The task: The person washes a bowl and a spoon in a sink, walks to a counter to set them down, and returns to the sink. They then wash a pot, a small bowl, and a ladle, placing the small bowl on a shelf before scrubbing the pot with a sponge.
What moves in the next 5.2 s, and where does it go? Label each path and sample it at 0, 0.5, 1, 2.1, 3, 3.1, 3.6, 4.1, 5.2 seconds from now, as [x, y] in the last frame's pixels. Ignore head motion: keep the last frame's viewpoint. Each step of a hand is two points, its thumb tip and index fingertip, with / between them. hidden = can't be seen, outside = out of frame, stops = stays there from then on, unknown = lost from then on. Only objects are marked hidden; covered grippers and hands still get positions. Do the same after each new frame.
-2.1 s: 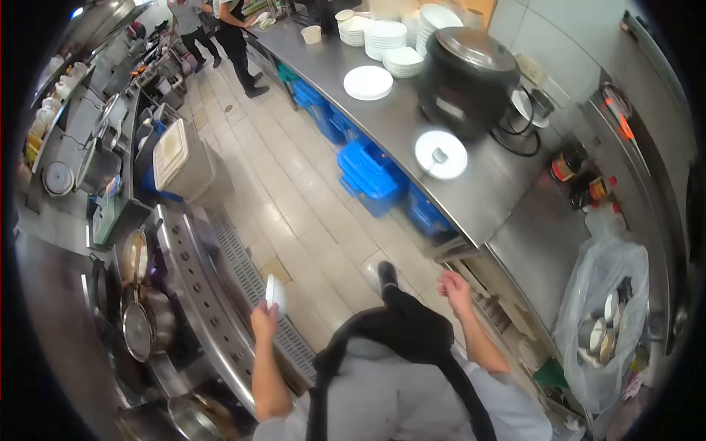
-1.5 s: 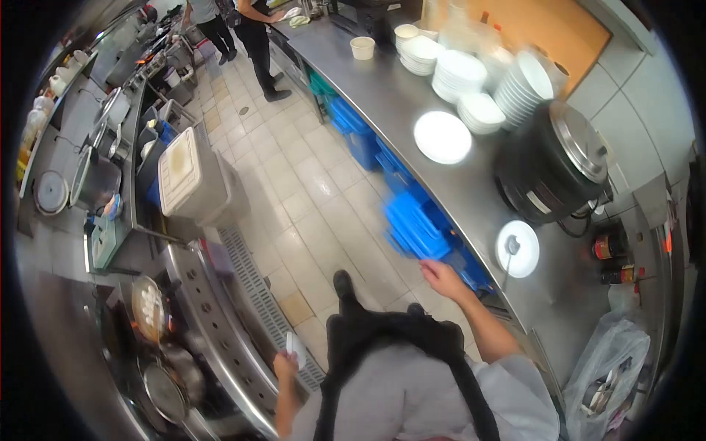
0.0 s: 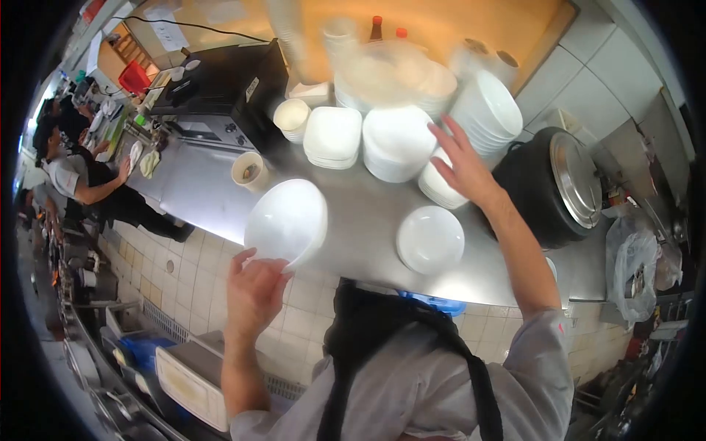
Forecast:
white bowl: [287, 224] [280, 122] [358, 81] [364, 86] [364, 86] [364, 86] hidden hidden hidden
translucent plastic cover: [386, 73] [386, 71] [416, 53] [429, 74] [429, 74] [429, 74] hidden hidden hidden
left hand: [286, 272]/[283, 266] [261, 151]/[260, 144] [339, 96]/[342, 91] [427, 216]/[439, 213] [529, 379]/[536, 378] [546, 375]/[551, 375] [607, 339]/[610, 340] [619, 361]/[622, 364] [652, 328]/[654, 329]
right hand: [437, 159]/[432, 127] [411, 106]/[403, 90] [414, 81]/[423, 77] [480, 352]/[482, 348] [493, 400]/[490, 397] [500, 395]/[499, 391] [535, 409]/[533, 409] [537, 412]/[535, 411] [604, 372]/[600, 373]

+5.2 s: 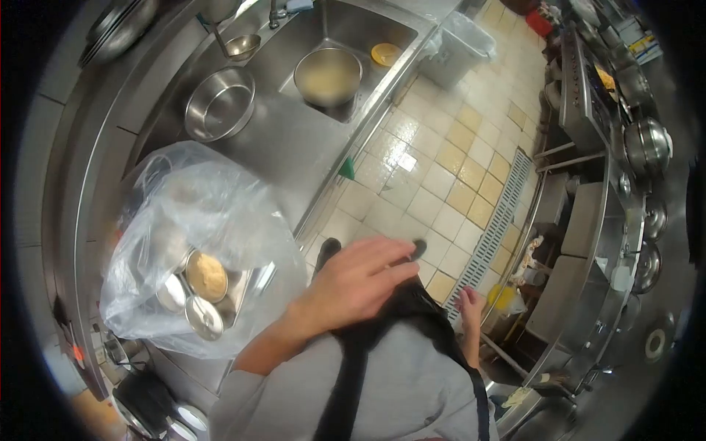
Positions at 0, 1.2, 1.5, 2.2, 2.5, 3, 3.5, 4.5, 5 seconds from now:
small metal spoon: hidden [468, 95] [457, 55] [437, 25] [440, 24] [427, 27] [413, 38] [400, 33] hidden
steel stock pot: [328, 78] [330, 56] [332, 41] [325, 54] [333, 46] [331, 46] [328, 49] [313, 32] [312, 31]
left hand: [392, 281]/[415, 266] [345, 90]/[346, 89] [325, 60]/[320, 55] [349, 59]/[348, 71] [323, 54]/[323, 67] [321, 65]/[324, 68] [323, 84]/[323, 89] [297, 74]/[309, 64] [333, 42]/[332, 57]
right hand: [462, 291]/[463, 287] [470, 90]/[466, 90] [458, 54]/[454, 53] [438, 23]/[431, 22] [441, 20]/[435, 20] [427, 25]/[421, 26] [415, 37]/[408, 36] [402, 32]/[395, 31] [396, 29]/[390, 28]

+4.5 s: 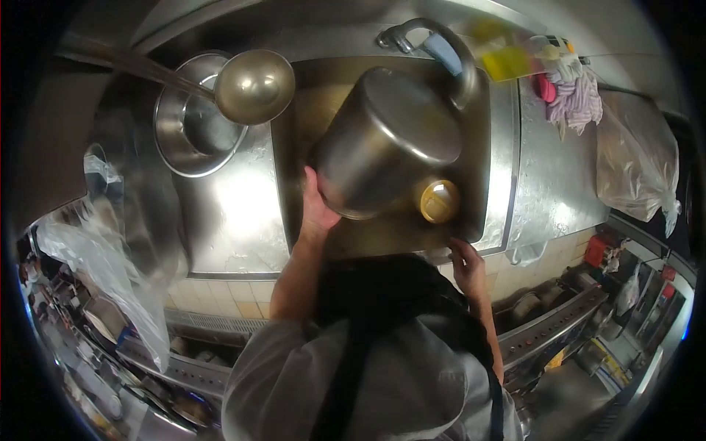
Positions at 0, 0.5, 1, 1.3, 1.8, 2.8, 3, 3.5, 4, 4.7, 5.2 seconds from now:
small metal spoon: [452, 249] hidden hidden hidden hidden [445, 229] [422, 230] [444, 199] [455, 187] [444, 118] [452, 119]
steel stock pot: [384, 143] [381, 145] [426, 127] [398, 177] stops
curved steel faucet: [447, 36] [447, 36] [447, 36] [447, 36] [447, 36] [447, 36] [447, 36] [447, 36] [434, 44] [451, 38] [451, 38]
left hand: [307, 166]/[341, 157] [391, 174]/[371, 179] [444, 178]/[451, 162] [337, 153]/[319, 131] [345, 202]/[344, 197] [376, 210]/[379, 208] [412, 228]/[416, 222] [411, 64]/[410, 65] [419, 46]/[418, 45] [445, 107]/[435, 96] [456, 110]/[453, 119]
right hand: [455, 252]/[454, 241] [458, 240]/[456, 230] [466, 239]/[463, 231] [463, 245]/[461, 236] [462, 237]/[460, 228] [446, 234]/[444, 225] [430, 225]/[421, 224] [445, 214]/[436, 206] [455, 200]/[447, 193] [448, 129]/[435, 127] [445, 129]/[434, 128]

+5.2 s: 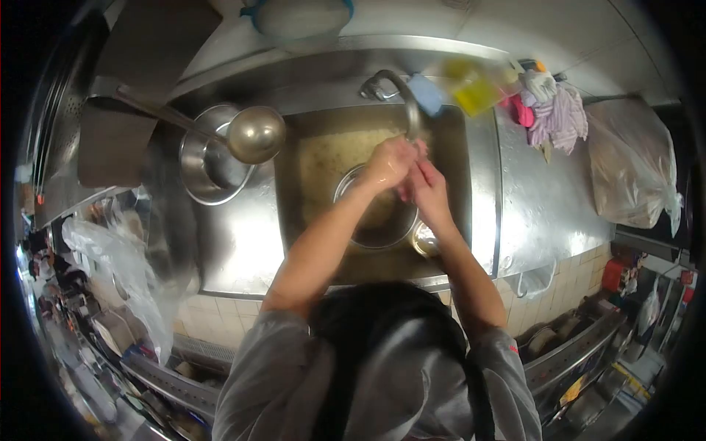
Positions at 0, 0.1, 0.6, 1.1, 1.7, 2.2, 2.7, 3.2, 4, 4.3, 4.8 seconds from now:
small metal spoon: [418, 154] [416, 150] [386, 153] [375, 170] [364, 186] [239, 274] hidden hidden hidden hidden hidden
steel stock pot: [378, 208] [378, 208] [378, 208] [378, 208] [378, 208] [378, 208] [378, 208] [378, 208] [409, 190] [404, 184] [403, 176]
blue sponge: [427, 94] [427, 94] [427, 94] [427, 94] [427, 94] [427, 94] [427, 94] [427, 94] [432, 109] [412, 202] [376, 201]
left hand: [418, 146]/[420, 154] [415, 154]/[416, 159] [384, 171]/[388, 175] [417, 132]/[415, 124] [355, 195]/[353, 203] [237, 283]/[233, 271] [87, 149]/[80, 129] [276, 226]/[254, 204] [412, 159]/[409, 157] [400, 158]/[403, 149] [403, 145]/[406, 139]
right hand: [412, 163]/[403, 164] [408, 159]/[399, 162] [389, 126]/[384, 123] [424, 156]/[426, 141] [391, 136]/[379, 112] [391, 130]/[383, 95] [400, 124]/[390, 94] [409, 154]/[401, 130] [423, 118]/[426, 101] [412, 190]/[412, 178] [379, 205]/[373, 191]

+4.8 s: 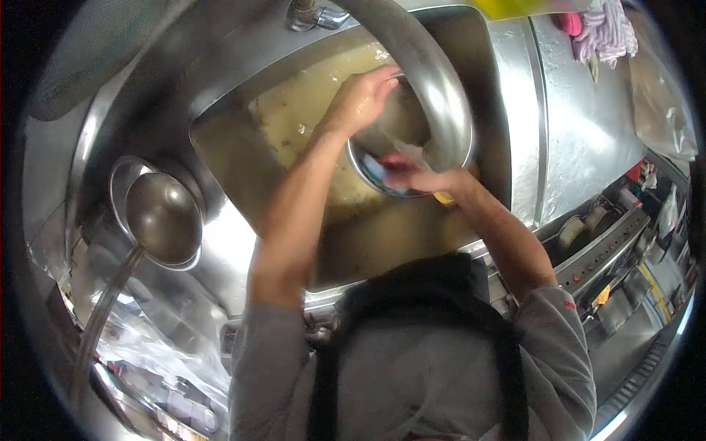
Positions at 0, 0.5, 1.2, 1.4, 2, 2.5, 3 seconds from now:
steel stock pot: [406, 135] [410, 149] [398, 142] [403, 161] [395, 140] [420, 131] [411, 118]
blue sponge: [375, 171] [386, 137] [398, 100] [395, 106] [386, 130] [376, 155] [474, 130]
left hand: [394, 83]/[394, 69] [365, 119]/[359, 103] [357, 169]/[342, 145] [355, 173]/[342, 150] [423, 83]/[435, 73] [382, 138]/[376, 105] [426, 179]/[442, 154]
right hand: [382, 180]/[367, 157] [362, 133]/[364, 115] [399, 95]/[396, 91] [369, 111]/[369, 102] [409, 150]/[402, 141] [371, 133]/[369, 118] [473, 149]/[479, 132]

